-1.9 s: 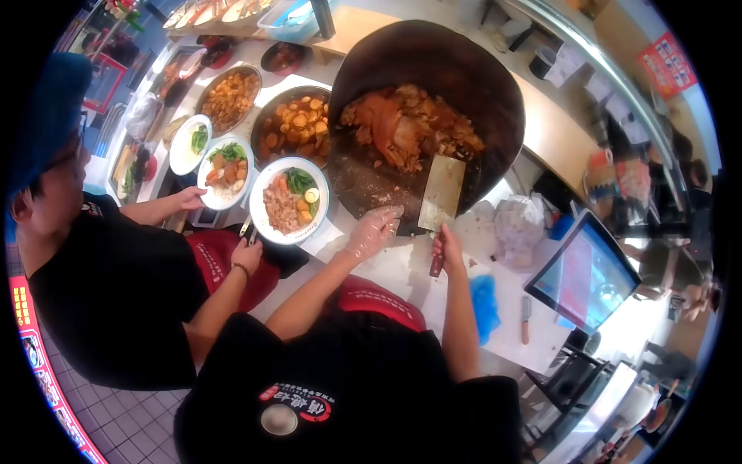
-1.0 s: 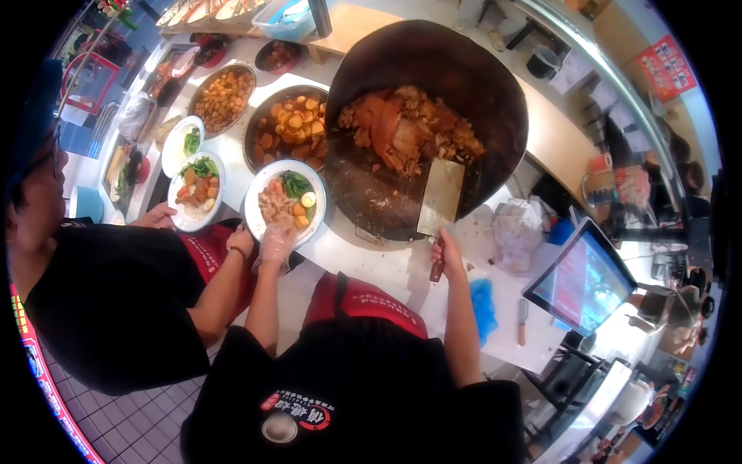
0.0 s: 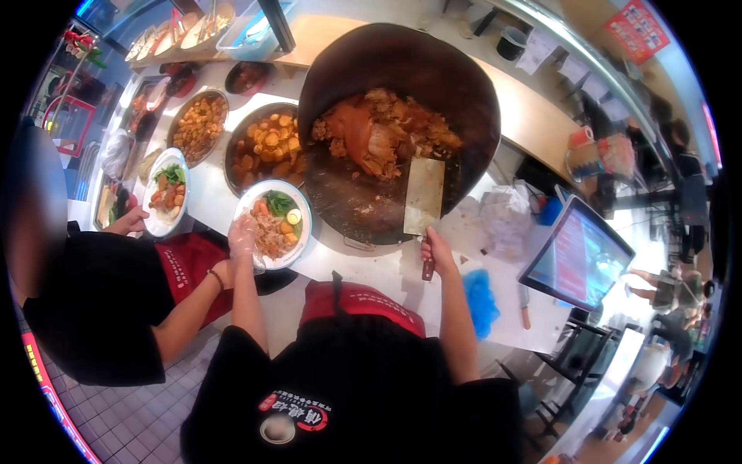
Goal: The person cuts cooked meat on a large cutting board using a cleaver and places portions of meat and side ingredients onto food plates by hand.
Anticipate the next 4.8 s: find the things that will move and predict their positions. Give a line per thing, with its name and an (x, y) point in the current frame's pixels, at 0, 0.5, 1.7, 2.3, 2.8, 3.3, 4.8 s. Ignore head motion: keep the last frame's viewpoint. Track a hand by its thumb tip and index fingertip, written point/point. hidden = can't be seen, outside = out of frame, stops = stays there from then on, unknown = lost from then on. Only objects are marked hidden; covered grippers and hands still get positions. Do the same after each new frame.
white paper order ticket: (536, 52) (536, 52) (536, 52) (524, 137) (523, 218) (527, 197) (523, 201)
left hand: (248, 222)/(243, 216) (305, 210)/(266, 175) (386, 191)/(360, 155) (387, 190)/(359, 156) (389, 193)/(361, 156) (390, 195)/(362, 155) (386, 186)/(358, 155)
right hand: (430, 227)/(427, 241) (428, 231)/(426, 245) (516, 182)/(506, 181) (512, 164)/(514, 160) (504, 235)/(508, 228) (508, 211)/(510, 207) (510, 223)/(517, 221)

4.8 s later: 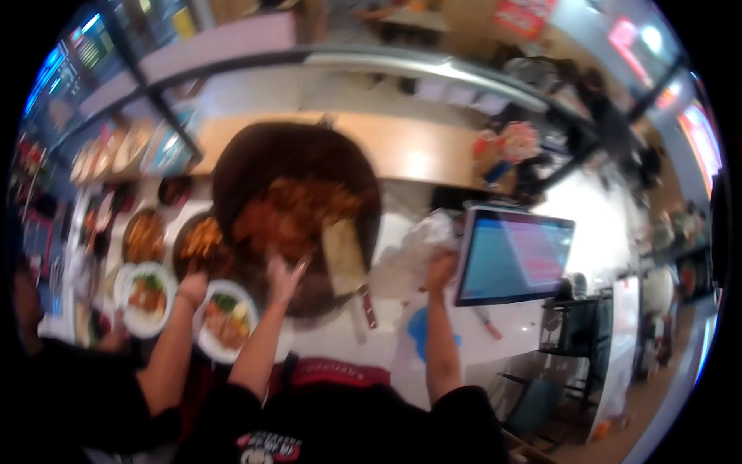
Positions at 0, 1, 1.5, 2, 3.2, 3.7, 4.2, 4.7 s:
cleaver with wooden handle: (347, 264) (340, 297) (299, 290) (333, 274) (351, 272) (344, 259) (343, 269) (349, 276)
large braised pork hock: (274, 227) (278, 229) (281, 237) (297, 250) (287, 256) stops
pork bone scrap: hidden hidden hidden hidden (237, 411) outside outside hidden
left hand: (303, 264)/(272, 244) (298, 229)/(279, 230) (278, 227)/(274, 221) (279, 233)/(276, 247) (231, 400)/(227, 398) outside outside (247, 431)/(228, 434)
right hand: (436, 254)/(442, 249) (348, 332)/(354, 340) (305, 316)/(312, 323) (335, 298)/(344, 306) (346, 300)/(356, 308) (346, 290)/(355, 305) (332, 292)/(339, 308) (347, 312)/(350, 313)

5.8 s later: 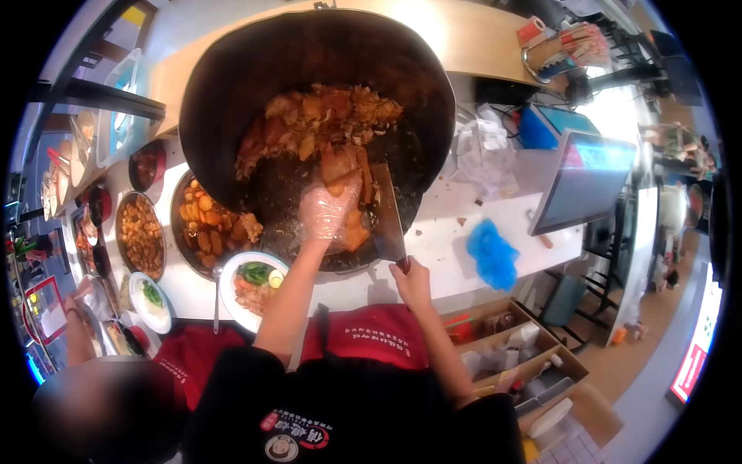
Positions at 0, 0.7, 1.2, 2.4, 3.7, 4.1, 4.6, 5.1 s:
cleaver with wooden handle: (390, 218) (402, 213) (405, 214) (405, 207) (301, 203) (290, 197) (346, 209) (393, 203)
large braised pork hock: (342, 180) (343, 183) (346, 178) (338, 183) (309, 179) (313, 176) (312, 182) (330, 183)
left hand: (356, 187)/(327, 175) (349, 211)/(330, 196) (362, 204)/(363, 197) (345, 223)/(301, 186) (291, 205)/(266, 197) (294, 205)/(264, 197) (297, 202)/(267, 181) (330, 197)/(326, 165)
right hand: (392, 265)/(399, 267) (413, 260)/(420, 261) (414, 261)/(423, 263) (416, 253)/(423, 255) (345, 234)/(355, 229) (333, 227)/(347, 223) (381, 249)/(395, 247) (411, 253)/(420, 253)

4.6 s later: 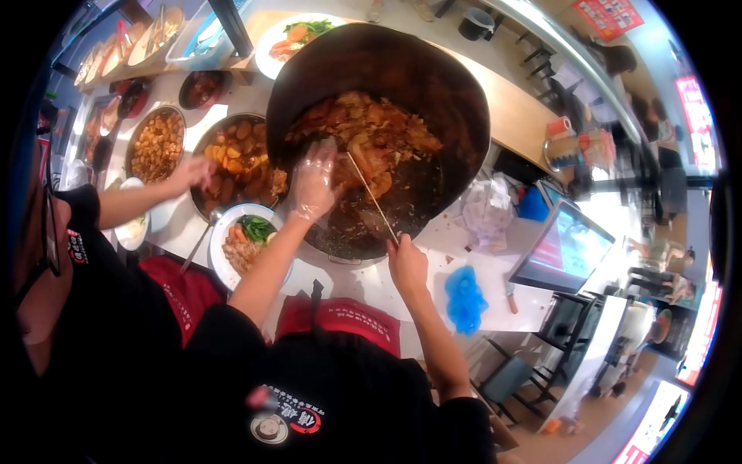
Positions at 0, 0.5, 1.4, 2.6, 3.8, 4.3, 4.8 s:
cleaver with wooden handle: (373, 200) (410, 212) (442, 225) (434, 222) (417, 220) stops
large braised pork hock: (354, 168) (366, 176) (337, 177) stops
left hand: (339, 175)/(327, 146) (366, 184)/(376, 157) (390, 205)/(390, 194) (386, 211)/(383, 196) (384, 219)/(376, 197) (390, 216)/(375, 191) (381, 222)/(368, 196)
right hand: (388, 242)/(400, 246) (409, 257)/(416, 261) (440, 270)/(442, 272) (434, 266)/(440, 269) (408, 261)/(411, 266) (418, 254)/(419, 258) (425, 257)/(426, 260)

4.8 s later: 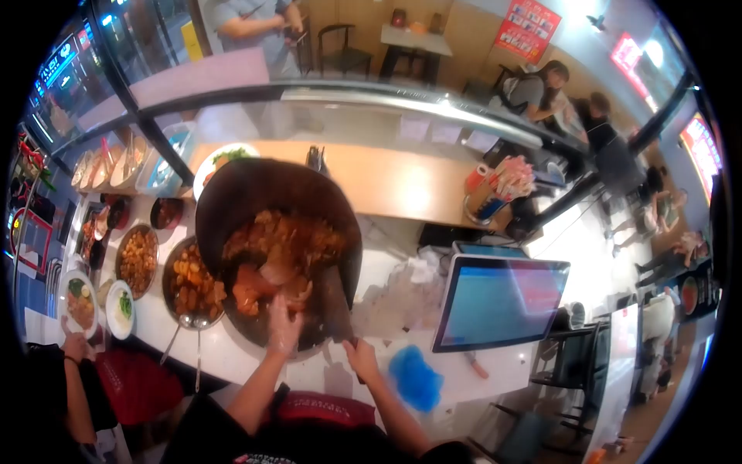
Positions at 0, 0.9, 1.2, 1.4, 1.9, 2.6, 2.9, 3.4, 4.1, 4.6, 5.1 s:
cleaver with wooden handle: (337, 310) (337, 314) (340, 318) (340, 318) (331, 314) (340, 314) (341, 317) (334, 316) (341, 326) (343, 331) (346, 323)
small cut portion of pork: (294, 297) (302, 289) (307, 295) (313, 293) (310, 287) (314, 295) (316, 291) (317, 287) (309, 292) stops
left hand: (299, 316)/(282, 295) (307, 307)/(303, 295) (318, 319)/(307, 301) (323, 316)/(313, 301) (310, 302)/(310, 282) (323, 331)/(314, 304) (322, 318)/(322, 296) (323, 316)/(328, 292) (319, 327)/(326, 303) (313, 322)/(320, 308) (314, 310)/(311, 302)
right hand: (345, 343)/(350, 346) (339, 346)/(344, 353) (343, 350)/(348, 357) (342, 349)/(347, 356) (330, 348)/(337, 352) (345, 345)/(347, 353) (346, 347)/(347, 358) (335, 350)/(335, 359) (343, 357)/(345, 365) (343, 362)/(346, 368) (343, 351)/(348, 357)

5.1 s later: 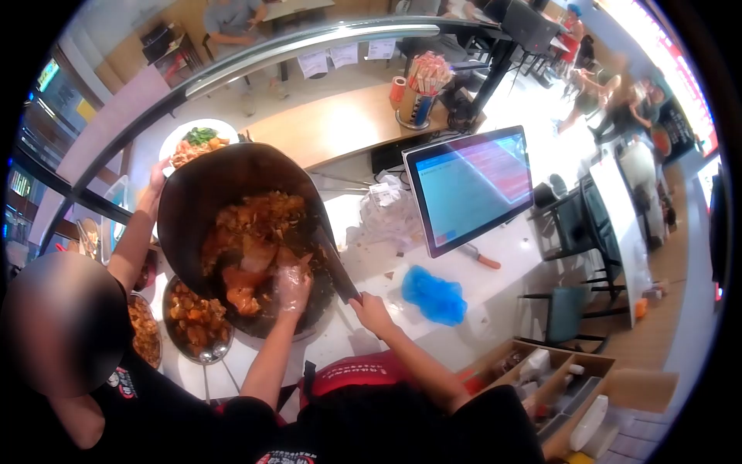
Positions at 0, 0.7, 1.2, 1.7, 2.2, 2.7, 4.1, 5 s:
small cut portion of pork: (292, 260) (298, 257) (301, 273) (298, 274) (299, 272) (274, 269) hidden (299, 260)
left hand: (306, 276)/(300, 270) (308, 271)/(299, 253) (308, 285)/(296, 271) (299, 282)/(288, 272) (304, 284)/(289, 273) (282, 278)/(277, 264) (297, 264)/(299, 256) (307, 272)/(311, 264)
right hand: (351, 300)/(358, 304) (358, 290)/(365, 293) stops

